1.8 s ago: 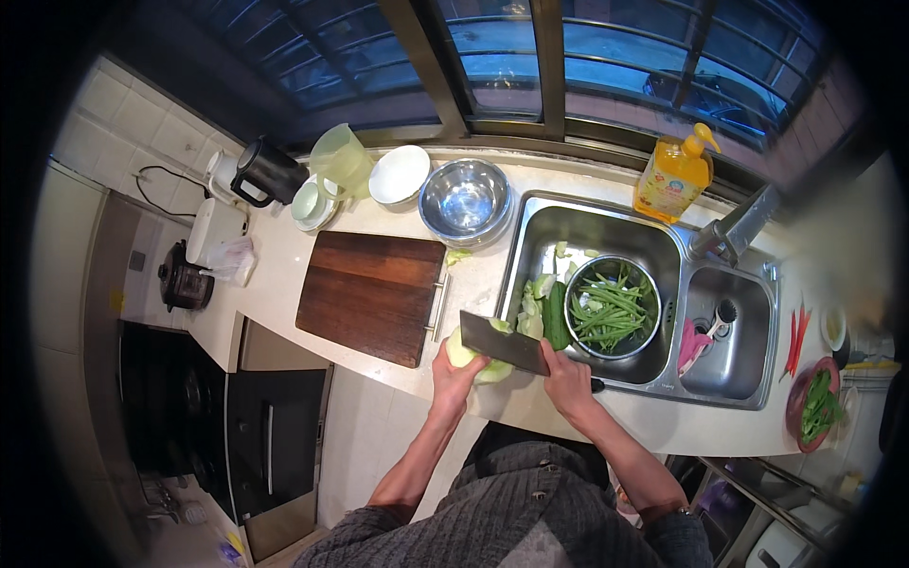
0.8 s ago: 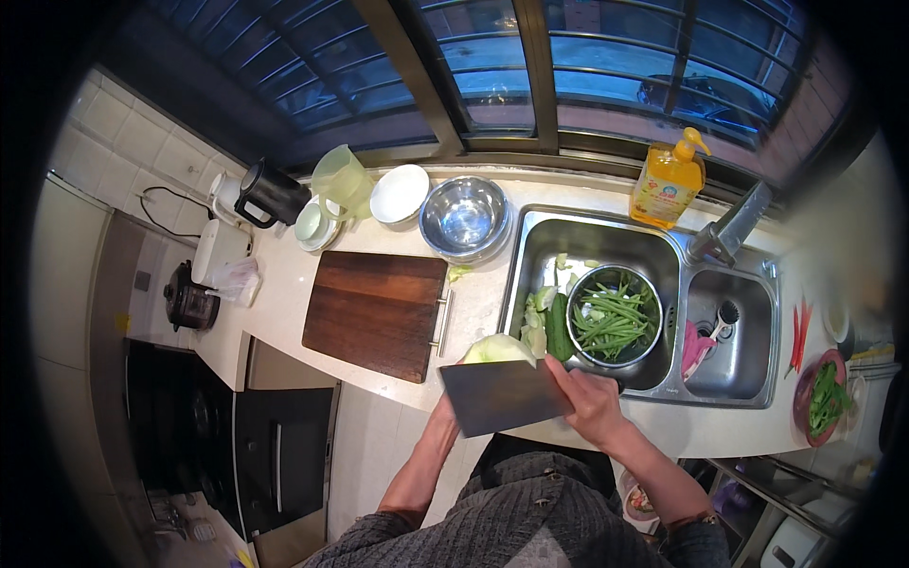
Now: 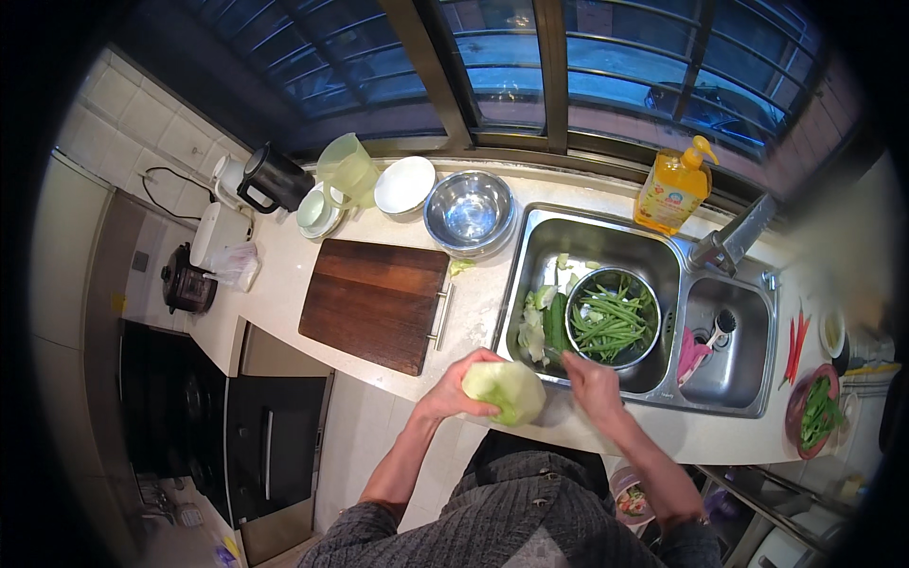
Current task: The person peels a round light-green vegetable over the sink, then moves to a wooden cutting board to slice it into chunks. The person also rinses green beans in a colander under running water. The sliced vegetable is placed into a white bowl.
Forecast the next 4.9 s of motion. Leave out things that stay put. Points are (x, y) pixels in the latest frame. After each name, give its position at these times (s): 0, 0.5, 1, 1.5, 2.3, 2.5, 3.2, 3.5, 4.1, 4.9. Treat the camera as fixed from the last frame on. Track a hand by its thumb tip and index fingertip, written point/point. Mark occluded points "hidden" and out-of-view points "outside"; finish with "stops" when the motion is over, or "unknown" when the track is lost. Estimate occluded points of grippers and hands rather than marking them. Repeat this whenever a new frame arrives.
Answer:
cleaver with black handle: (560, 341) (512, 392) (553, 332) (572, 302) (572, 313) (528, 327) (509, 363) (511, 342) (567, 311) (564, 317)
round light-green vegetable: (504, 392) (508, 355) (510, 376) (510, 356) (506, 340) (501, 345) (493, 323) (477, 349) (497, 340) (499, 344)
left hand: (501, 409)/(505, 368) (501, 379)/(498, 355) (505, 400)/(507, 350) (515, 379)/(503, 334) (491, 334)/(498, 323) (481, 329)/(497, 321) (472, 340)/(466, 321) (473, 343)/(449, 323) (474, 333)/(510, 319) (467, 341)/(516, 328)
right hand: (570, 369)/(568, 347) (568, 403)/(551, 361) (572, 370)/(576, 369) (537, 371)/(543, 357) (550, 356)/(551, 360) (563, 369)/(566, 343) (560, 369)/(555, 339) (547, 370)/(543, 348) (577, 349)/(576, 337) (578, 358)/(575, 340)

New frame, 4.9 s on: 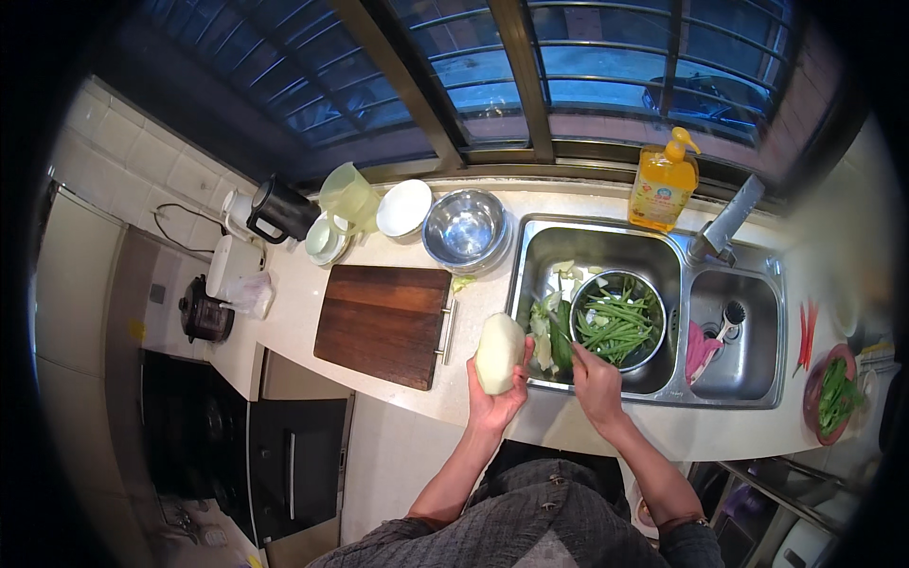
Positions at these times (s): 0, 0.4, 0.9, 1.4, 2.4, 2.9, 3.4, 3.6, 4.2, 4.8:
cleaver with black handle: (562, 324) (487, 388) (523, 365) (579, 311) (549, 307) (494, 399) (509, 377) (514, 369) (558, 325) (485, 387)
round light-green vegetable: (498, 354) (508, 339) (507, 338) (515, 355) (531, 374) (524, 354) (502, 342) (503, 345) (502, 358) (507, 345)
left hand: (467, 353)/(514, 338) (493, 353)/(520, 337) (485, 360)/(507, 353) (499, 346)/(537, 328) (511, 367)/(547, 349) (486, 353)/(541, 338) (478, 364)/(500, 345) (472, 360)/(493, 342) (472, 345)/(511, 332) (468, 340)/(514, 324)
right hand: (579, 363)/(575, 345) (547, 396)/(537, 360) (558, 381)/(558, 357) (572, 350)/(573, 363) (538, 363)/(561, 328) (559, 409)/(549, 378) (555, 398)/(550, 367) (550, 395)/(548, 368) (558, 371)/(559, 372) (544, 417)/(531, 373)

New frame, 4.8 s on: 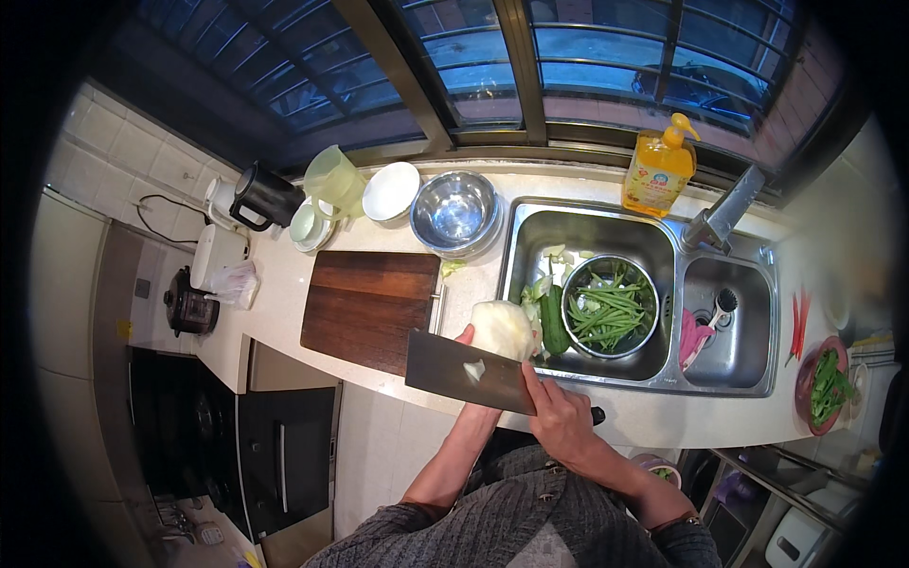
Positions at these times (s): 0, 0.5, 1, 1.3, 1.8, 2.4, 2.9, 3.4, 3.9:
cleaver with black handle: (479, 376) (510, 348) (543, 316) (481, 359) (479, 365) (544, 304) (584, 280) (581, 289) (617, 278)
round light-green vegetable: (500, 332) (479, 334) (490, 334) (492, 327) (479, 324) (486, 328) (512, 335) (536, 336) (562, 330)
left hand: (460, 327)/(507, 311) (450, 332)/(468, 315) (451, 323)/(484, 303) (453, 323)/(486, 304) (461, 337)/(478, 321) (448, 320)/(478, 300) (467, 317)/(512, 304) (509, 329)/(525, 321) (536, 347)/(539, 319)
right hand: (539, 406)/(526, 362) (542, 381)/(542, 359) (550, 366)/(559, 381) (529, 394)/(524, 361) (529, 387)/(525, 351) (539, 355)/(546, 365) (558, 332)/(560, 341) (551, 329)/(556, 333) (582, 340)/(584, 333)

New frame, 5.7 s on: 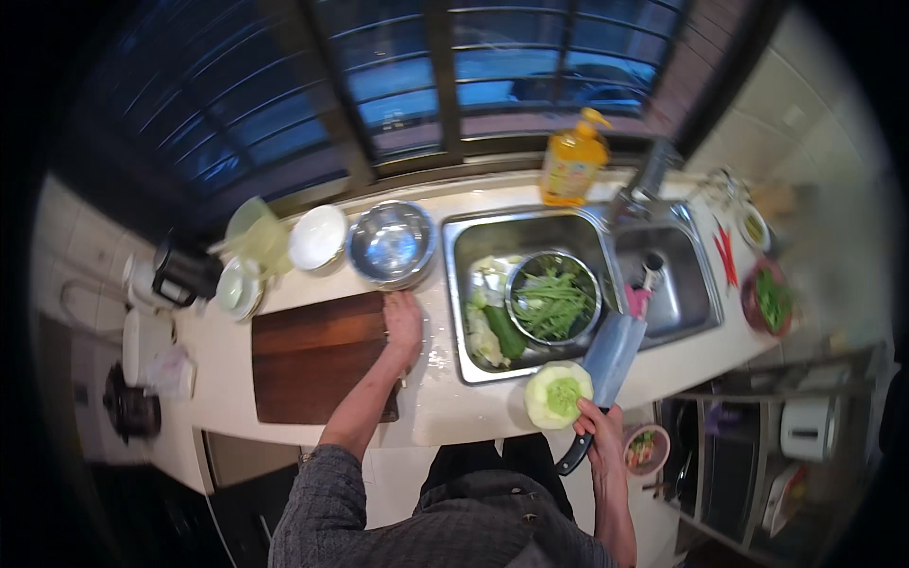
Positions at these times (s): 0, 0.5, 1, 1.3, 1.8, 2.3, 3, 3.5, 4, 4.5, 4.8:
cleaver with black handle: (608, 369) (672, 437) (683, 520) (678, 513) (656, 532) (668, 501) outside (640, 547) (645, 532) (638, 522) (670, 504)
round light-green vegetable: (558, 395) (596, 425) (625, 498) (641, 467) (643, 451) stops
light-green peel scrap: hidden (389, 278) (518, 355) hidden hidden hidden hidden hidden hidden hidden hidden
left hand: (408, 307)/(404, 297) (407, 287)/(408, 284) (543, 369)/(541, 355) (671, 462)/(668, 448) (599, 440)/(598, 440) (570, 447)/(571, 448) (592, 518)/(595, 514) (635, 471)/(644, 467) (614, 482)/(617, 479) (632, 470)/(640, 462) (587, 494)/(586, 488)
right hand: (580, 401)/(582, 401) (653, 449)/(650, 451) (667, 506)/(664, 510) (667, 503)/(663, 506) (644, 531)/(641, 533) (654, 512)/(648, 516) outside (630, 546)/(625, 544) (634, 532)/(630, 532) (624, 529)/(620, 529) (653, 520)/(649, 520)

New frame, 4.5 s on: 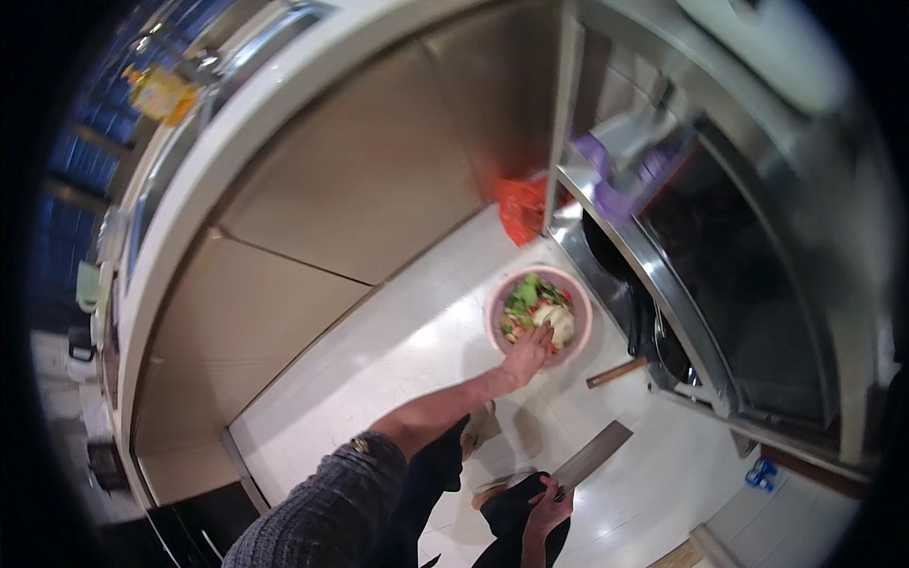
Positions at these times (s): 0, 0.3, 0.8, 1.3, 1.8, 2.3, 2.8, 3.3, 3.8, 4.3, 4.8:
cleaver with black handle: (588, 459) (534, 427) (204, 117) (172, 114) (193, 100) (201, 111) (176, 110) (169, 149) (155, 154) (170, 144) (181, 154)
left hand: (538, 363)/(547, 345) (403, 427)/(406, 417) (145, 349)/(139, 344) (166, 272)/(152, 266) (144, 222)/(155, 221) (94, 109)/(110, 99) (133, 96)/(141, 90) (148, 154)/(160, 153) (130, 252)/(139, 245) (127, 249)/(135, 243) (129, 277)/(130, 273)
right hand: (559, 480)/(555, 480) (511, 471)/(508, 470) (217, 214)/(254, 201) (187, 139)/(190, 138) (223, 67)/(205, 75) (232, 80)/(219, 86) (194, 121)/(186, 121) (188, 135)/(195, 127) (169, 141)/(181, 140) (188, 141)/(187, 139) (203, 142)/(200, 137)

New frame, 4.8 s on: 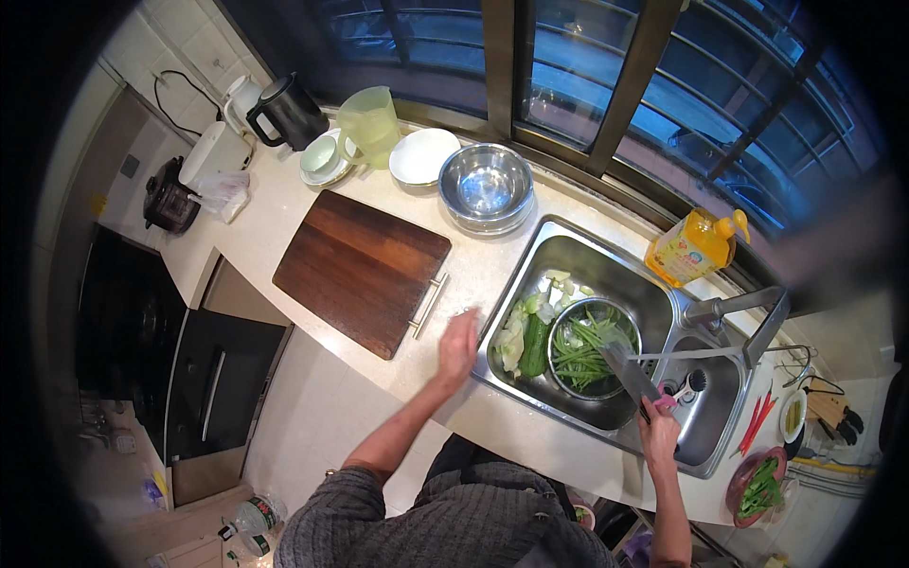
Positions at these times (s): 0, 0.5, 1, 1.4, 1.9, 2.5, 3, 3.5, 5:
cleaver with black handle: (632, 378) (645, 409) (654, 428) (678, 480) (683, 479) (693, 477) (693, 477) (693, 477) (662, 404)
dark green gourd: (534, 345) (534, 345) (534, 345) (526, 351) (521, 352) (525, 356) (530, 328) (616, 349) (596, 370)
left hand: (478, 326)/(478, 312) (511, 338)/(518, 309) (483, 365)/(488, 358) (531, 330)/(521, 327) (538, 328)/(514, 322) (540, 330)/(512, 321) (534, 334)/(516, 320) (611, 326)/(600, 335) (614, 375)/(612, 350)
right hand: (642, 419)/(647, 398) (646, 457)/(656, 441) (646, 478)/(659, 464) (651, 508)/(669, 505) (656, 506)/(671, 506) (665, 352)/(653, 351) (638, 341)/(628, 340) (609, 376)/(624, 352) (652, 446)/(668, 432)

